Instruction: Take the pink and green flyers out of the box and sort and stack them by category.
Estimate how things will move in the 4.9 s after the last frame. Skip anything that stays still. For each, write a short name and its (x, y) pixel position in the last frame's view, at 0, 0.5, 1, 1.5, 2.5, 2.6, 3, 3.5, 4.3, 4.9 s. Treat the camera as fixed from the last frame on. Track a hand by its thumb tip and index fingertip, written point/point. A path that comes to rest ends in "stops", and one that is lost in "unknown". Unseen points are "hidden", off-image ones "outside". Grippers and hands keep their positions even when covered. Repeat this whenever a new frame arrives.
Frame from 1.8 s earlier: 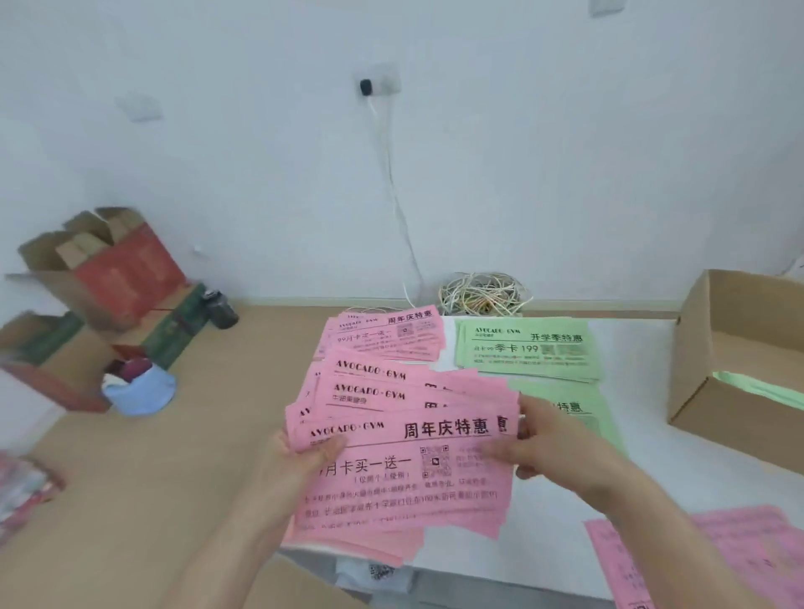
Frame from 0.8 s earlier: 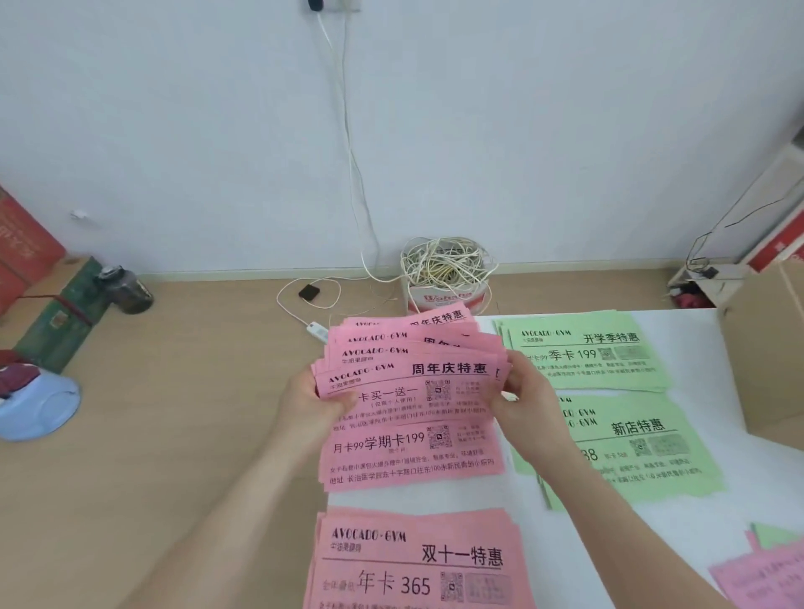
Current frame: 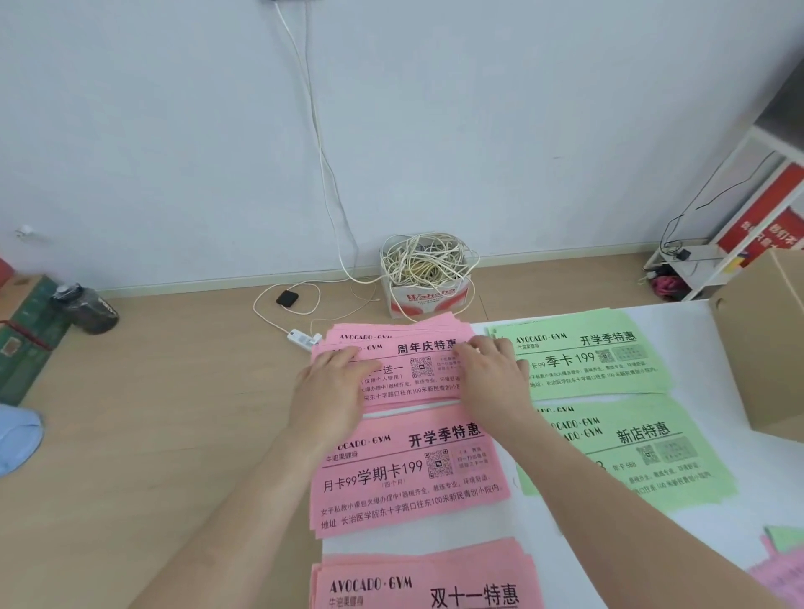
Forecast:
few pink anniversary flyers: (785, 580) (785, 580) outside outside outside outside outside outside (553, 555) (440, 508)
pink anniversary flyer: hidden hidden hidden outside outside outside outside outside (427, 484) (357, 424)
left hand: (354, 380)/(380, 354) (520, 433)/(552, 432) outside outside outside outside outside outside (350, 513)/(358, 507) (291, 428)/(288, 426)
right hand: (469, 366)/(456, 347) (760, 557)/(740, 492) outside outside outside outside outside outside (631, 497)/(641, 518) (508, 447)/(502, 458)

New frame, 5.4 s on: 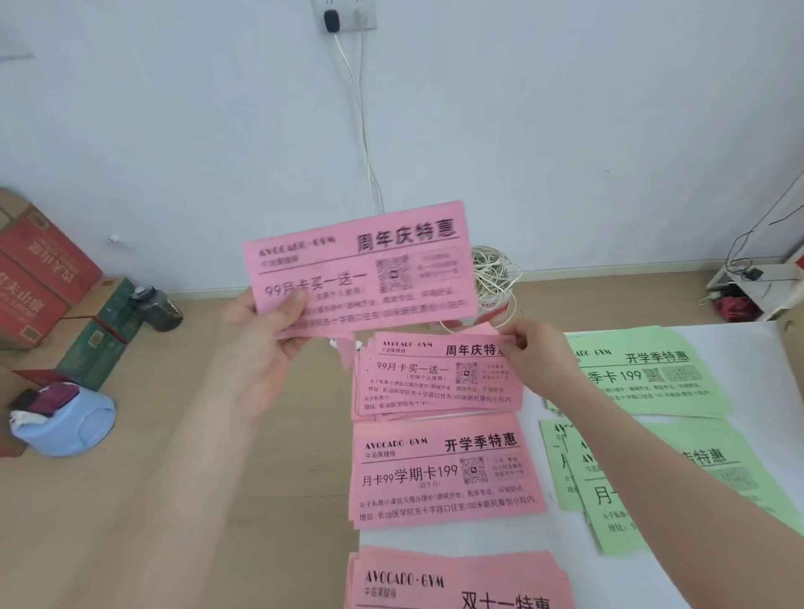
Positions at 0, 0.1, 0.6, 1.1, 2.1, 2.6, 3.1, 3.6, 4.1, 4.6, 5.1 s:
few pink anniversary flyers: (437, 374) (438, 379) (440, 390) hidden hidden hidden hidden hidden hidden hidden hidden
pink anniversary flyer: (362, 272) (389, 249) (435, 342) (433, 379) stops
left hand: (307, 296)/(305, 277) (338, 270)/(338, 251) (387, 349)/(381, 335) (421, 388)/(426, 368) (451, 473)/(462, 449) outside outside outside outside outside outside
right hand: (508, 341)/(498, 347) (504, 348)/(496, 352) (521, 359)/(515, 331) (485, 390)/(479, 372) (536, 482)/(532, 432) outside outside outside outside outside outside

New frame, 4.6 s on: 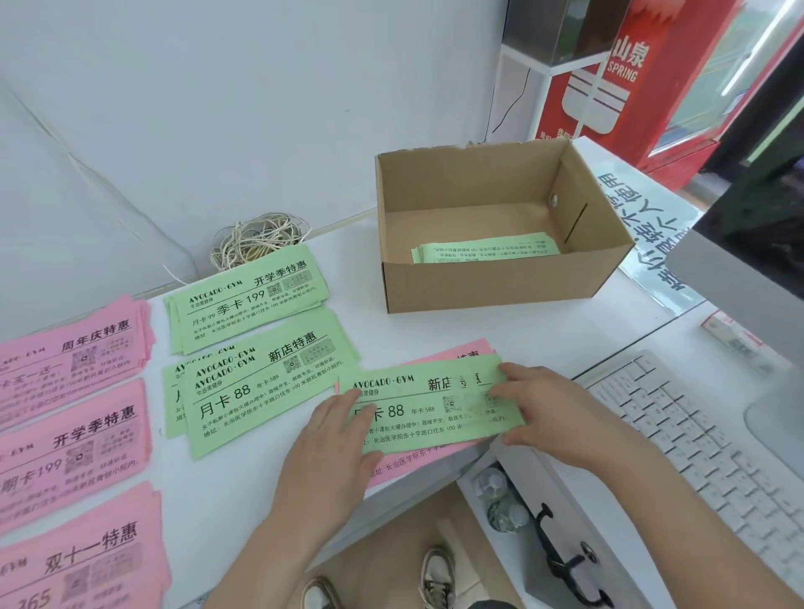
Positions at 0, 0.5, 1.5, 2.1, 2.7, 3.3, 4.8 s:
green 88 monthly-card flyer: (430, 403) (428, 395) (396, 360) (274, 371) (273, 379) stops
pink 365 annual-card flyer: (421, 457) (421, 457) (421, 457) (404, 410) (428, 414) (432, 413) (373, 440)
pink 199 semester-card flyer: hidden hidden hidden (433, 461) (444, 454) (457, 447) (365, 467)
left hand: (374, 472)/(369, 415) (392, 457)/(373, 438) (309, 404)/(325, 395) (203, 461)/(234, 410) (401, 501)/(402, 472) (419, 457)/(406, 425) (296, 521)/(323, 489)
right hand: (497, 433)/(479, 377) (501, 383)/(500, 366) (484, 358)/(480, 336) (471, 440)/(476, 337) (491, 419)/(490, 341) (501, 402)/(508, 341) (468, 365)/(452, 387)

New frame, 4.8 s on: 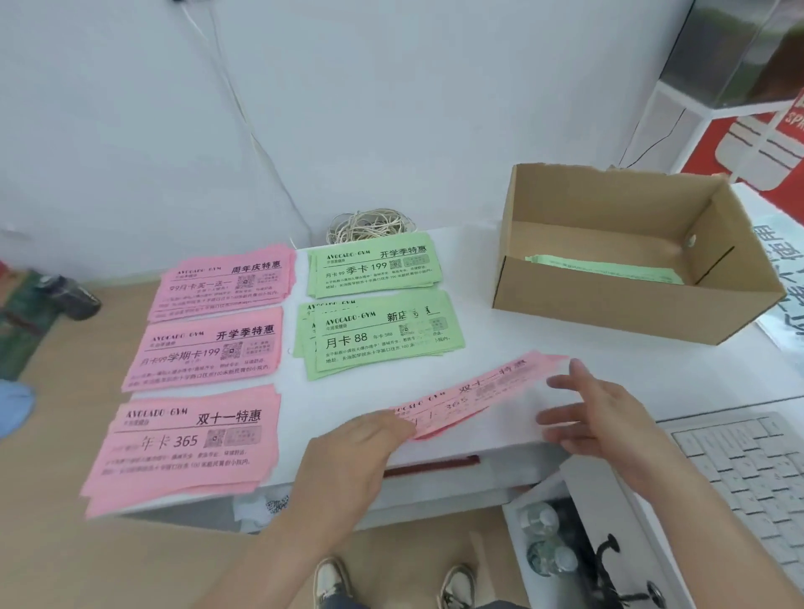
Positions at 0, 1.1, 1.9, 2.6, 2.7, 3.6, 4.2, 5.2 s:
pink 365 annual-card flyer: (471, 396) (216, 446) (224, 433) stops
pink 199 semester-card flyer: (459, 417) (275, 325) (132, 319) (200, 347) (203, 348) (231, 326) stops
stack of green 365 flyers: (603, 269) (603, 269) (603, 269) (603, 269) (603, 269) (603, 269) (604, 292) (643, 171)
left hand: (388, 444)/(416, 426) (79, 542)/(126, 496) (74, 346)/(78, 347) (145, 368)/(129, 326) (149, 372)/(158, 347) (471, 196)/(487, 185) (561, 294)/(553, 250) (580, 159)/(600, 153)
right hand: (568, 363)/(545, 382) (320, 322)/(308, 311) (247, 359)/(254, 331) (243, 365)/(252, 346) (245, 365)/(253, 347) (603, 227)/(612, 184) (635, 304)/(619, 254) (723, 185)/(734, 138)

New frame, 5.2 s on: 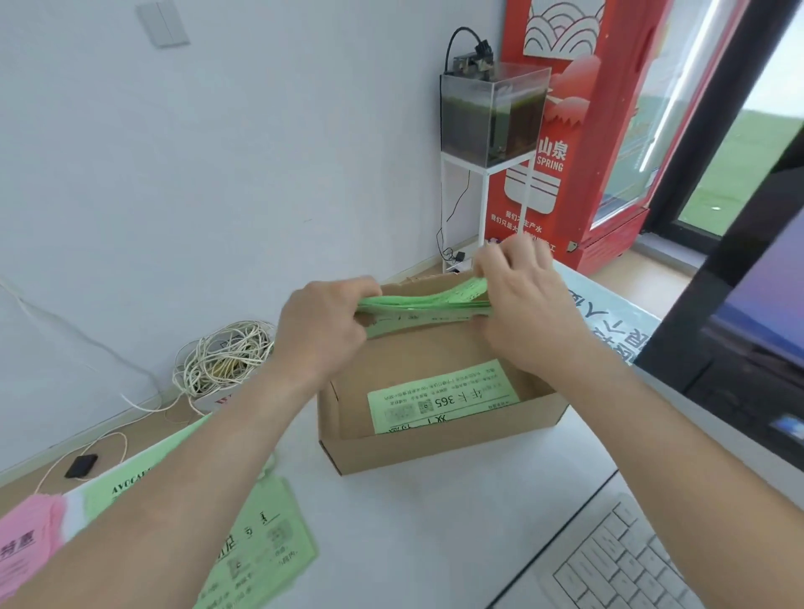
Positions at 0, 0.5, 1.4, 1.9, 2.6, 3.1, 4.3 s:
stack of green 365 flyers: (425, 305) (436, 565) (428, 549) stops
green 365 annual-card flyer: (442, 399) (442, 399) (451, 406) (394, 296) outside outside outside
left hand: (359, 315)/(376, 305) (351, 575)/(357, 545) (408, 442)/(394, 383) (385, 280)/(381, 207) outside/(323, 592) outside outside
right hand: (492, 307)/(482, 268) (451, 522)/(427, 489) (471, 406)/(471, 369) (416, 299)/(405, 302) outside outside outside

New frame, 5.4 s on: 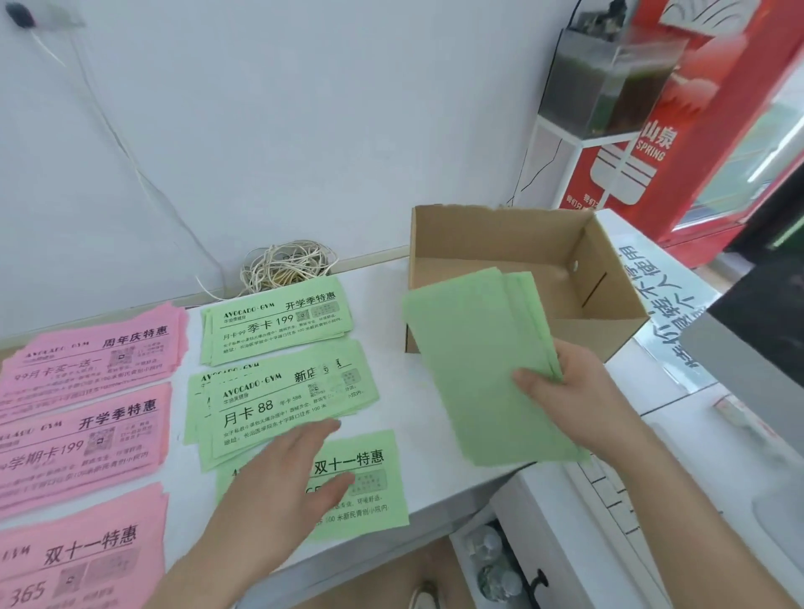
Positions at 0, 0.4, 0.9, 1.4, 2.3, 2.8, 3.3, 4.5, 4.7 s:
stack of green 365 flyers: (492, 367) (524, 433) (472, 409) (494, 422) (495, 417) (476, 408) (476, 412) (473, 407) (476, 406)
left hand: (360, 468)/(347, 407) (456, 408)/(487, 393) (453, 484)/(473, 426) (529, 399)/(508, 384) (450, 374)/(455, 334) (538, 371)/(518, 385) (462, 363)/(467, 369) (477, 362)/(470, 389) (488, 362)/(469, 397)
right hand: (520, 370)/(502, 361) (589, 357)/(561, 365) (582, 375)/(583, 380) (546, 431)/(533, 379) (571, 392)/(557, 366) (529, 393)/(525, 370) (550, 374)/(546, 361) (569, 398)/(565, 359) (484, 399)/(494, 375)

